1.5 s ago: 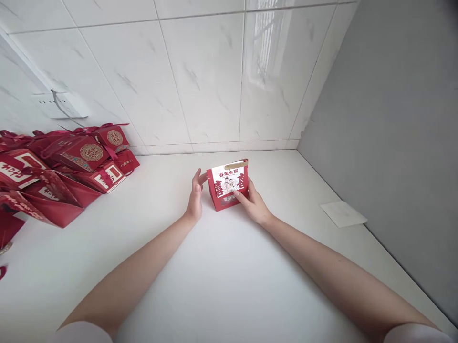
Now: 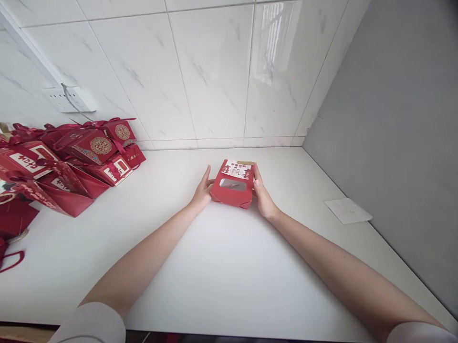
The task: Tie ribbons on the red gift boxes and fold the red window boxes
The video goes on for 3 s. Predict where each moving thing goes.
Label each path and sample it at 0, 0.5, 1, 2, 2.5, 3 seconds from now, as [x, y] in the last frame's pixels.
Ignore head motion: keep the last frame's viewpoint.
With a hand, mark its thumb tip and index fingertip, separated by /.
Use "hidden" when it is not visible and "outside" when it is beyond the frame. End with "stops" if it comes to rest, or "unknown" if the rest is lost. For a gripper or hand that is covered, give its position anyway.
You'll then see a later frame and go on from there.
red window gift box with white illustrated label: [233, 184] [220, 185] [228, 174] [206, 172] [208, 172] [211, 171]
left hand: [219, 178]/[210, 165] [213, 174]/[216, 173] [200, 169]/[219, 170] [191, 167]/[208, 164] [193, 168]/[210, 165] [198, 171]/[211, 167]

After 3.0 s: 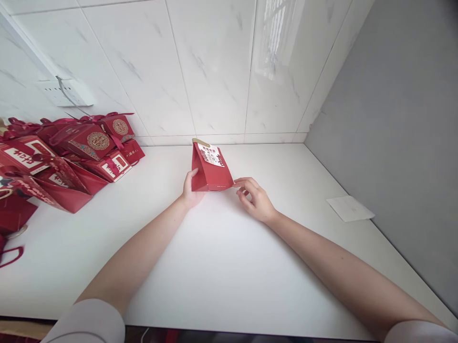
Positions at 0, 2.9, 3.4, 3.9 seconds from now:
right hand: [241, 192]/[233, 188] [248, 197]/[249, 185] [245, 194]/[247, 184] [243, 189]/[244, 181]

